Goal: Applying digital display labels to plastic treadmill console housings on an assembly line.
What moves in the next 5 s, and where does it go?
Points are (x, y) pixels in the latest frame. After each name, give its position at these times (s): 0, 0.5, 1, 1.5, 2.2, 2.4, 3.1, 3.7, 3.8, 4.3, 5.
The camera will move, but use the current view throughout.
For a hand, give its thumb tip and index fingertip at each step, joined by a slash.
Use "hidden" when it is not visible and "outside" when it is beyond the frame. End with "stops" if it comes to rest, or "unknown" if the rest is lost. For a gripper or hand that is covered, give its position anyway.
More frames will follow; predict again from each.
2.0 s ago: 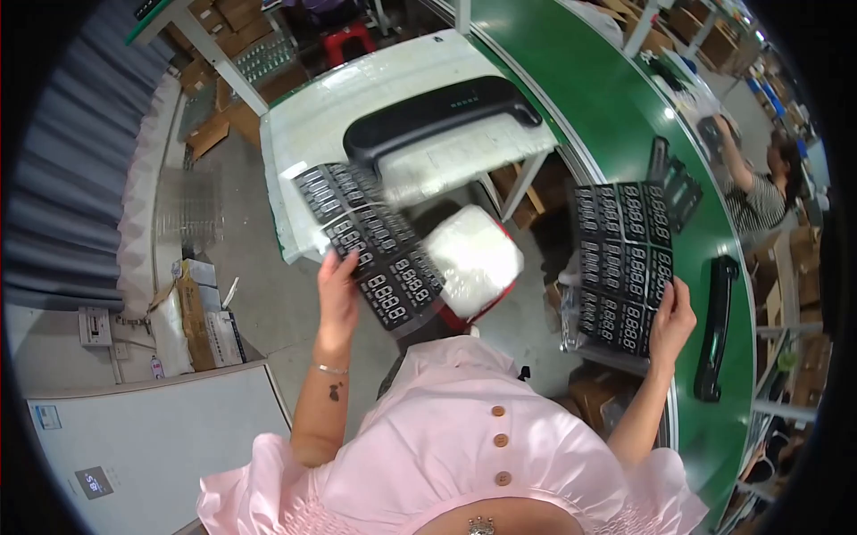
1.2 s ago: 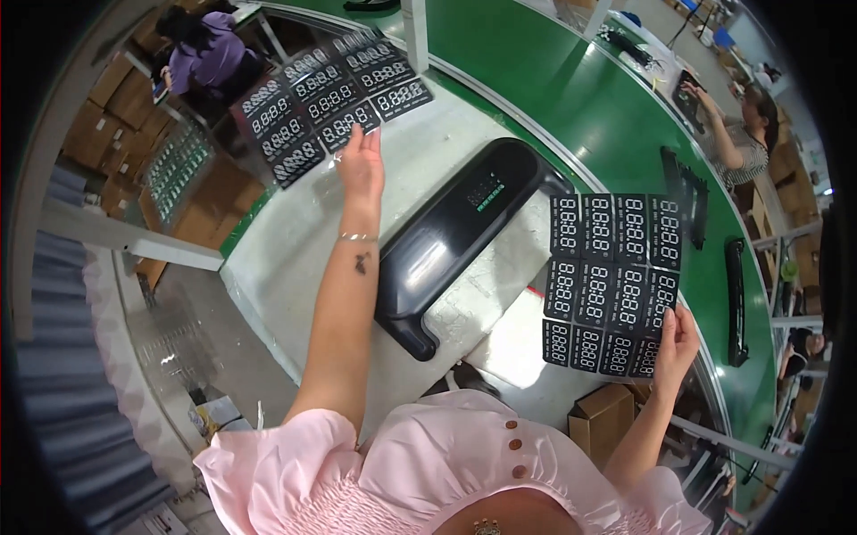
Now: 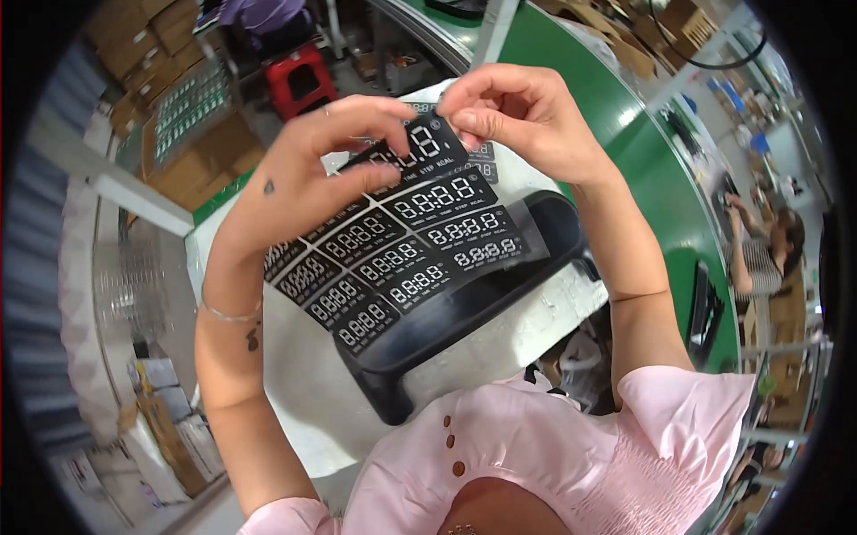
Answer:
clear sheet of black display labels: (391, 241) (545, 332) (360, 211) (326, 198) (355, 191) stops
black plastic console housing: (462, 305) (462, 305) (462, 305) (462, 305) (462, 305) (462, 305) (478, 258) (480, 253) (481, 252) (478, 248) (473, 244)
black digital display label: (408, 150) (512, 253) (587, 297) (528, 125) (527, 147) (510, 194) (485, 235) (489, 229) stops
left hand: (387, 174)/(400, 137) (521, 228)/(526, 185) (273, 75)/(282, 59) (353, 114)/(348, 97) (591, 332)/(599, 297) (497, 287)/(491, 248) (484, 291)/(441, 225) unknown
right hand: (460, 117)/(438, 106) (543, 189)/(560, 167) (603, 299)/(605, 295) (555, 136)/(551, 130) (548, 159)/(545, 156) (538, 181)/(530, 158) (506, 212)/(498, 203) (511, 207)/(502, 199) (511, 207)/(502, 199) (511, 209)/(502, 200) (518, 214)/(510, 204)

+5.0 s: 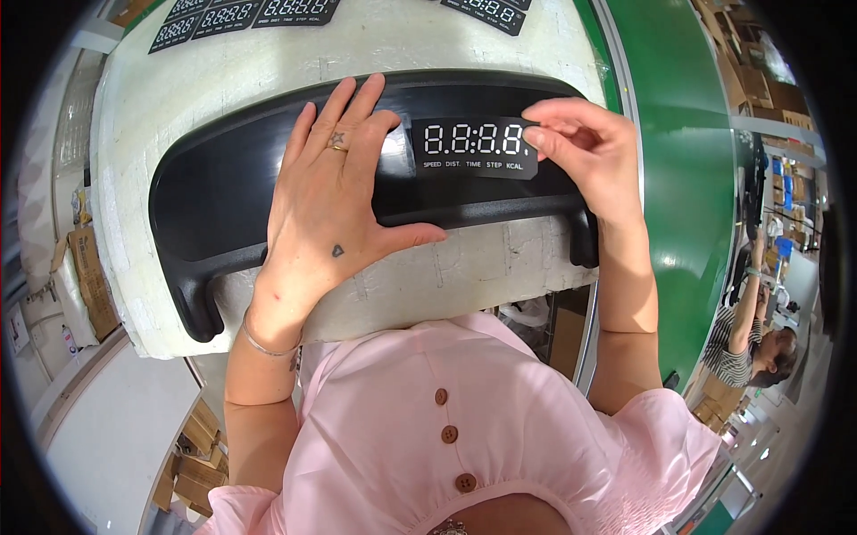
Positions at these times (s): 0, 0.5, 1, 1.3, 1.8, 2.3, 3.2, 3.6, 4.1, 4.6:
black plastic console housing: (375, 158) (375, 157) (376, 156) (373, 157) (374, 157) (374, 156) (380, 153) (379, 153) (384, 152) (398, 154)
black digital display label: (474, 147) (472, 145) (471, 143) (469, 142) (470, 142) (467, 143) (462, 147) (462, 149) (464, 147) (458, 138)
right hand: (530, 137)/(523, 115) (523, 132)/(519, 110) (521, 128)/(513, 107) (518, 125)/(513, 107) (519, 124)/(511, 106) (515, 125)/(508, 107) (500, 127)/(516, 114) (503, 127)/(520, 117) (506, 129)/(525, 107) (502, 131)/(534, 62)

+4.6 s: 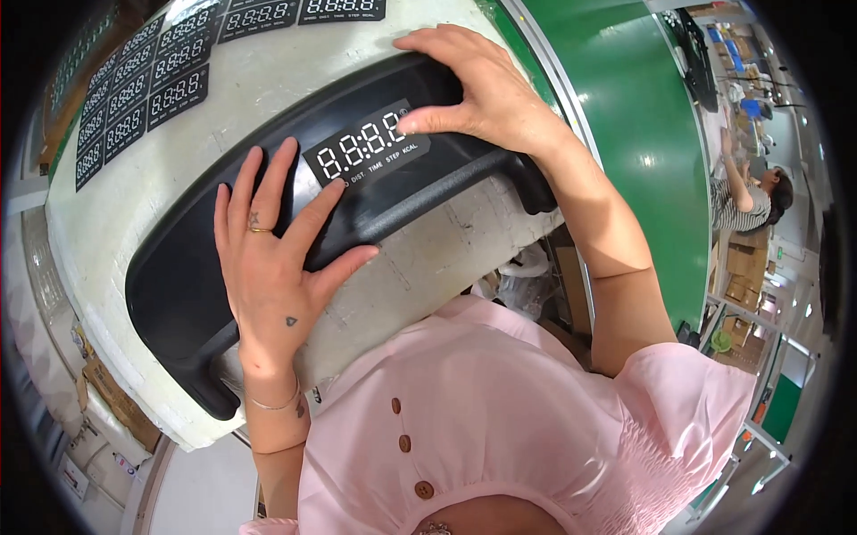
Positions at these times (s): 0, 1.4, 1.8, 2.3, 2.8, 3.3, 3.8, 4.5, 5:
clear sheet of black display labels: (141, 91) (141, 91) (141, 91) (141, 91) (141, 91) (141, 91) (141, 91) (168, 147) (163, 185)
black plastic console housing: (321, 187) (648, 58) (670, 155) stops
black plastic console housing: hidden outside outside outside (332, 121) (279, 236) (289, 231) stops
black digital display label: hidden hidden hidden hidden hidden hidden hidden (180, 54) outside
left hand: (363, 253)/(329, 185) (153, 151)/(142, 136) (200, 104)/(177, 57) (465, 46)/outside (63, 356)/(66, 312) (244, 364)/(181, 309) (172, 112)/(160, 59) (207, 75)/(188, 46) (401, 187)/(390, 111)
right hand: (407, 121)/(411, 39) (643, 88)/(665, 82) outside (580, 77)/(610, 42) (681, 85)/(638, 48) (368, 216)/(328, 152) (216, 59)/outside (197, 41)/(191, 35) outside

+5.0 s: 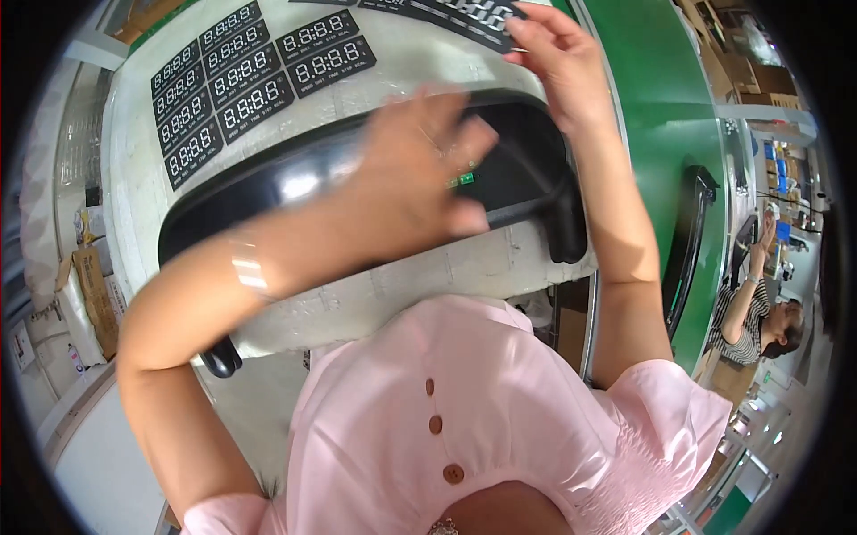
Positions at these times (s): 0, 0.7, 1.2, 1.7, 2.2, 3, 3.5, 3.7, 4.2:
black plastic console housing: (362, 194) (351, 209) (342, 218) (340, 218) (342, 216) (338, 212) stops
black digital display label: (455, 16) (420, 166) (423, 181) (427, 182) (427, 183) (424, 180) (421, 178) stops
left hand: (465, 207)/(479, 139) (325, 283)/(338, 231) (392, 273)/(355, 217) (393, 274)/(358, 221) (392, 272)/(358, 216) (393, 267)/(358, 214) (391, 265)/(356, 212) (388, 266)/(357, 211) (393, 270)/(365, 198)
right hand: (519, 24)/(514, 10) (468, 148)/(454, 125) (468, 165)/(454, 143) (470, 168)/(456, 143) (471, 169)/(455, 146) (466, 167)/(452, 141) stops

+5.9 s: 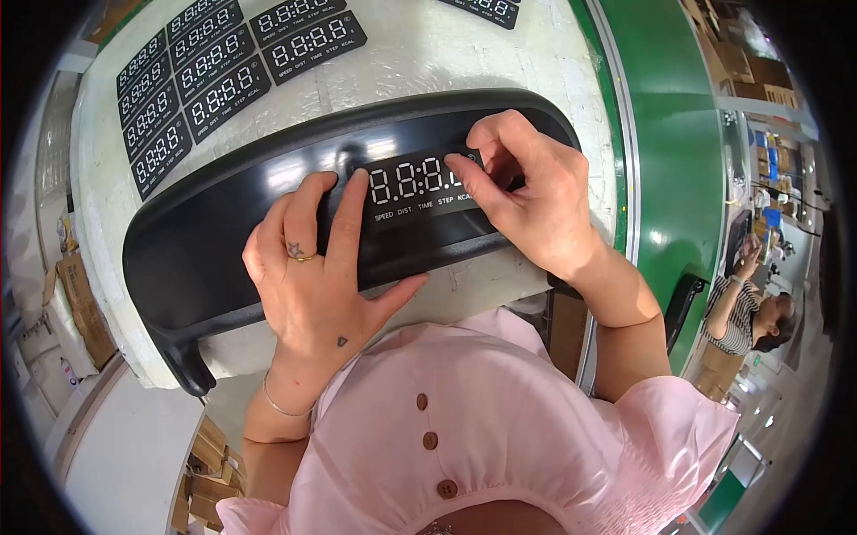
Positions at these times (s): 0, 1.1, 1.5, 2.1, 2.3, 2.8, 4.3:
black plastic console housing: (345, 207) (348, 209) (348, 209) (349, 204) (348, 201) (382, 200) (715, 129)
left hand: (402, 275)/(359, 181) (406, 283)/(364, 186) (406, 284)/(365, 186) (402, 278)/(365, 182) (403, 273)/(360, 180) (401, 278)/(367, 180) (284, 83)/(273, 45)
right hand: (459, 159)/(479, 142) (466, 163)/(489, 153) (471, 161)/(494, 151) (469, 162)/(490, 140) (466, 156)/(490, 133) (494, 132)/(512, 101) (716, 167)/(727, 157)

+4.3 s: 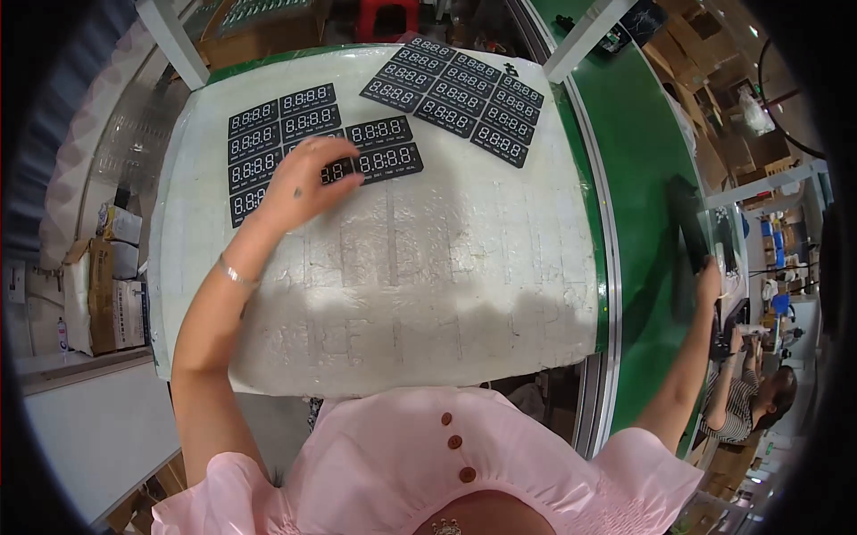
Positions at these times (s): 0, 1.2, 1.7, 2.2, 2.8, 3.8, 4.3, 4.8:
black plastic console housing: (690, 225) (695, 278) (695, 278) (695, 278) (695, 278) (695, 278) hidden hidden
black plastic console housing: (599, 33) (599, 33) (599, 33) (607, 47) (640, 116) (401, 268) (406, 276) (388, 277)
black digital display label: (379, 132) (380, 112) (619, 76) (623, 40) (716, 125) (597, 209) (619, 252) (455, 263)
left hand: (353, 184)/(350, 153) (354, 160)/(348, 115) (394, 144)/(404, 106) (513, 255)/(521, 217) (527, 240)/(553, 202) (281, 290)/(237, 248) (519, 326)/(531, 284) (404, 318)/(394, 252)
right hand: (697, 261)/(707, 249) (420, 114)/(423, 109) (601, 93)/(606, 94) (584, 63)/(617, 54) (650, 156)/(700, 148) (545, 265)/(589, 230) (632, 264)/(635, 259) (494, 263)/(491, 237)

